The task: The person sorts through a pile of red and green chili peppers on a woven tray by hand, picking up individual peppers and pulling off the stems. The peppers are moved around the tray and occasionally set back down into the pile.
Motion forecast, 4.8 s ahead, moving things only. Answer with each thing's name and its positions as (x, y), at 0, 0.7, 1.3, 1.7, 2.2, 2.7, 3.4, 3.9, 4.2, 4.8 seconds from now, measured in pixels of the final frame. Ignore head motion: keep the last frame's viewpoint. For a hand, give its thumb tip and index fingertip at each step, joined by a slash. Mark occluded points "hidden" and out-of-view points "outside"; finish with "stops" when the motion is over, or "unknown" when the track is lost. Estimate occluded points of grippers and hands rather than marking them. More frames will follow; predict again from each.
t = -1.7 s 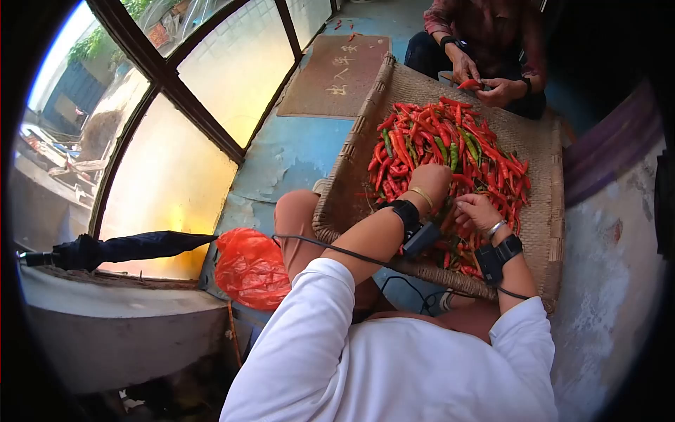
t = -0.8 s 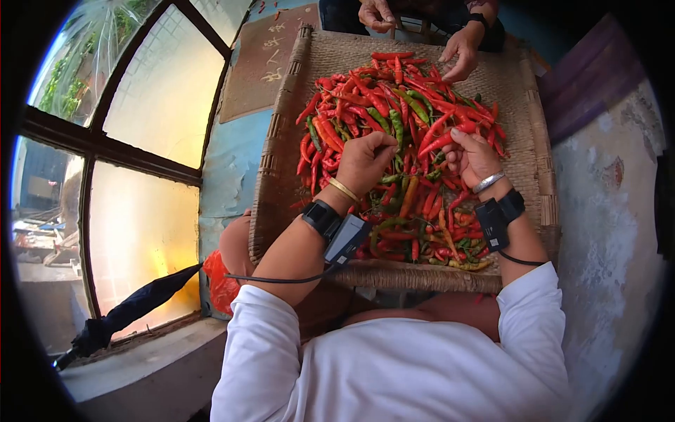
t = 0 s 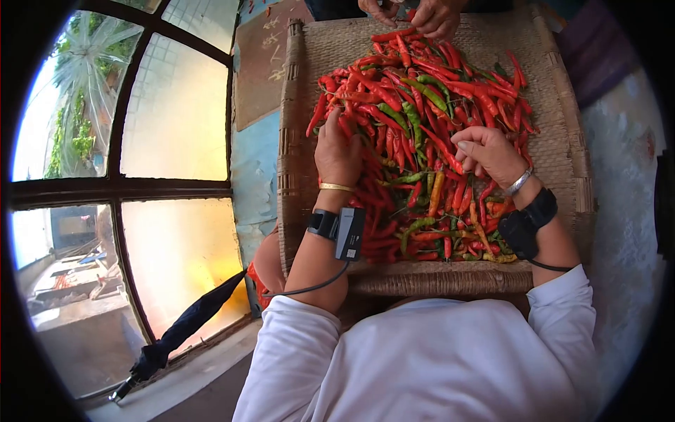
long red chili pepper: hidden hidden (457, 160) (472, 150) hidden hidden hidden hidden hidden hidden
red chili pepper: hidden hidden hidden hidden (414, 136) (438, 159) (461, 155) hidden hidden hidden
curved red chili pepper: hidden hidden hidden hidden hidden hidden (431, 160) (434, 144) (440, 150) (451, 171)
left hand: (355, 136)/(340, 110) (388, 138)/(372, 117) (427, 173)/(427, 153) (388, 161)/(394, 151) (408, 156)/(412, 143) (435, 183)/(436, 145) (420, 173)/(418, 159) (405, 153)/(403, 144) (419, 163)/(418, 154) (450, 213)/(454, 205)
right hand: (461, 144)/(453, 142) (447, 161)/(441, 160) (471, 126)/(471, 136) (495, 112)/(482, 109) (449, 154)/(442, 150) (437, 164)/(437, 163) (483, 118)/(471, 118) (450, 167)/(446, 166) (442, 167)/(440, 172) (444, 159)/(440, 171)

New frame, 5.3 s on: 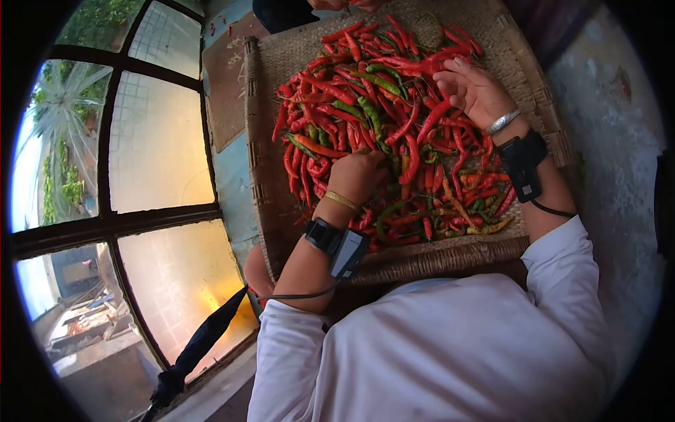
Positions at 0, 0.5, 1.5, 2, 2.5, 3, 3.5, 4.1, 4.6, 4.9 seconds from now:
red chili pepper: hidden hidden hidden hidden (406, 152) (403, 129) hidden hidden hidden hidden
orange-red chili pepper: hidden hidden hidden hidden hidden hidden (414, 167) (400, 143) (433, 115) hidden
left hand: (382, 172)/(379, 160) (393, 169)/(389, 156) (387, 167)/(382, 161) (387, 151)/(384, 145) (386, 161)/(385, 150) (371, 141)/(369, 133) (399, 170)/(398, 160) (395, 160)/(392, 154) (402, 166)/(399, 156) (410, 170)/(408, 167)
right hand: (456, 63)/(442, 64) (397, 162)/(392, 155) (409, 136)/(403, 139) (406, 135)/(408, 141) (413, 133)/(406, 130) (426, 138)/(426, 141) (421, 119)/(416, 114) (405, 137)/(400, 137) (447, 84)/(436, 82) (406, 146)/(401, 149)

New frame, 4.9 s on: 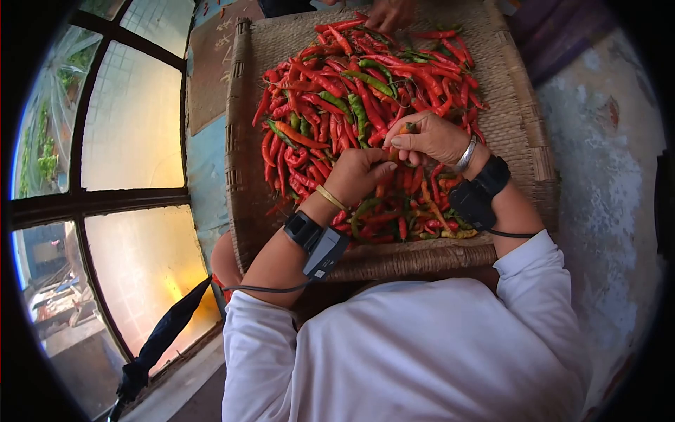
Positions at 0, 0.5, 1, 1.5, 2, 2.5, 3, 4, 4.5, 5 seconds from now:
red chili pepper: hidden (392, 157) (388, 134) (414, 119) hidden hidden hidden hidden hidden hidden
yellow-orange chili pepper: hidden hidden (380, 174) (380, 174) (383, 164) (380, 167) (383, 147) hidden hidden hidden
olive green chili pepper: hidden hidden hidden hidden hidden hidden hidden (368, 163) (366, 159) (376, 132)
left hand: (393, 168)/(390, 166) (382, 185)/(376, 177) (367, 131)/(371, 136) (376, 180)/(368, 181) (386, 178)/(383, 179) (389, 192)/(383, 190) (389, 175)/(385, 174) (359, 176)/(356, 164) (357, 157)/(354, 151) (375, 141)/(375, 140)
right hand: (394, 143)/(387, 146) (406, 135)/(401, 137) (400, 140)/(392, 132) (448, 83)/(435, 92) (388, 159)/(384, 157) (391, 168)/(393, 171) (380, 150)/(381, 151) (373, 170)/(370, 157) (373, 163)/(368, 155) (385, 124)/(377, 127)

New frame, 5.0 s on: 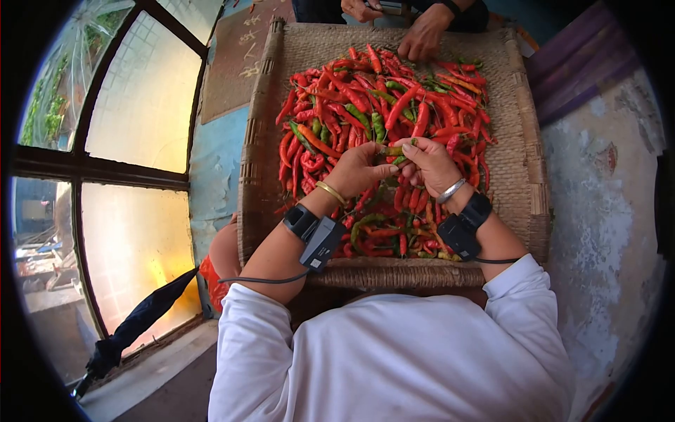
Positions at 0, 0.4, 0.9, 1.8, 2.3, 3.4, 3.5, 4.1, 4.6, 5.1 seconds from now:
small green chili pepper: hidden hidden hidden (384, 175) (389, 159) hidden hidden hidden hidden hidden
left hand: (393, 159)/(392, 157) (394, 171)/(393, 176) (377, 183)/(373, 179) (371, 224)/(364, 213) (388, 173)/(382, 172) (404, 199)/(407, 189) (407, 188)/(408, 180) (407, 156)/(429, 138) (388, 194)/(396, 183) (394, 200)/(388, 189)
right hand: (405, 145)/(396, 146) (408, 143)/(399, 144) (468, 110)/(461, 105) (400, 182)/(396, 179) (406, 154)/(399, 146) (429, 225)/(421, 216) (426, 225)/(421, 217) (425, 222)/(423, 217) (423, 213)/(423, 213) (419, 207)/(415, 202)

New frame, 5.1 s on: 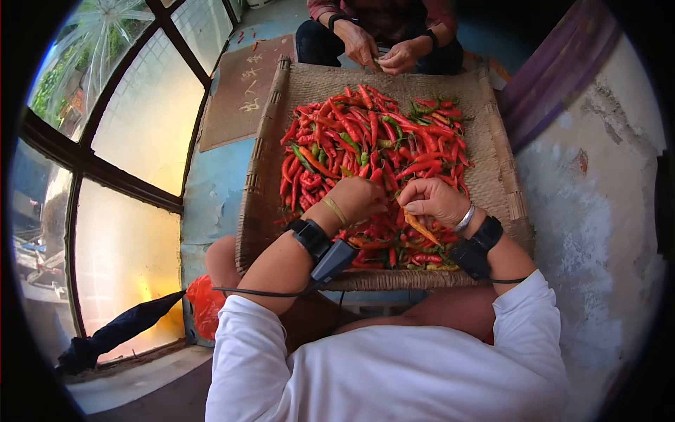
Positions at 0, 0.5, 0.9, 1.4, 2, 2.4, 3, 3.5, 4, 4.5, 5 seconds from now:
slender orange chili pepper: (420, 227) (433, 154) (434, 107) hidden hidden hidden hidden hidden hidden hidden hidden
green chili pepper: hidden (404, 155) (404, 155) (399, 162) (393, 166) hidden hidden hidden hidden hidden hidden
long green chili pepper: hidden hidden hidden hidden hidden (388, 174) (386, 185) (400, 148) hidden hidden hidden
green chili pepper: hidden hidden hidden hidden hidden hidden hidden hidden (386, 152) (392, 155) (390, 168)
left hand: (384, 210)/(378, 202) (372, 201)/(372, 194) (371, 198)/(369, 192) (383, 198)/(370, 192) (386, 195)/(377, 191) (382, 198)/(376, 192) (379, 198)/(374, 191) (377, 190)/(374, 180) (370, 195)/(368, 181) (380, 189)/(375, 173) (390, 186)/(384, 180)
right hand: (407, 207)/(403, 204) (427, 133)/(422, 130) (454, 115)/(452, 102) (399, 168)/(401, 154) (409, 144)/(407, 142) (434, 133)/(428, 130) (394, 192)/(390, 182) (421, 139)/(413, 138) (388, 166)/(393, 139) (392, 165)/(394, 159) (393, 152)/(391, 155)

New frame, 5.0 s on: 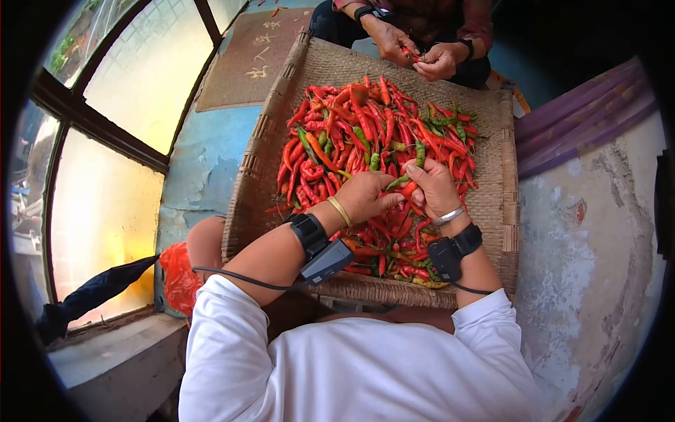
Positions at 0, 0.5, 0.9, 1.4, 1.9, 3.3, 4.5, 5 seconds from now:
green chili pepper: (402, 179) (425, 174) hidden hidden hidden hidden hidden hidden
red chili pepper: hidden (399, 206) (399, 183) (429, 162) hidden hidden hidden hidden
light green chili pepper: (374, 162) (374, 162) (374, 162) (374, 162) (374, 161) (398, 175) hidden hidden
curved green chili pepper: hidden hidden hidden hidden hidden hidden (394, 194) (429, 158)
left hand: (399, 198)/(392, 190) (392, 223)/(379, 213) (392, 202)/(384, 193) (378, 183)/(374, 175) (375, 186)/(375, 174) (391, 189)/(388, 189) (376, 199)/(379, 190) (377, 198)/(377, 196)
right hand: (411, 165)/(406, 166) (437, 157)/(433, 161) (428, 163)/(420, 165) (454, 153)/(449, 156) (420, 165)/(410, 158) (403, 175)/(397, 165) (398, 187)/(396, 178) (453, 150)/(450, 140)

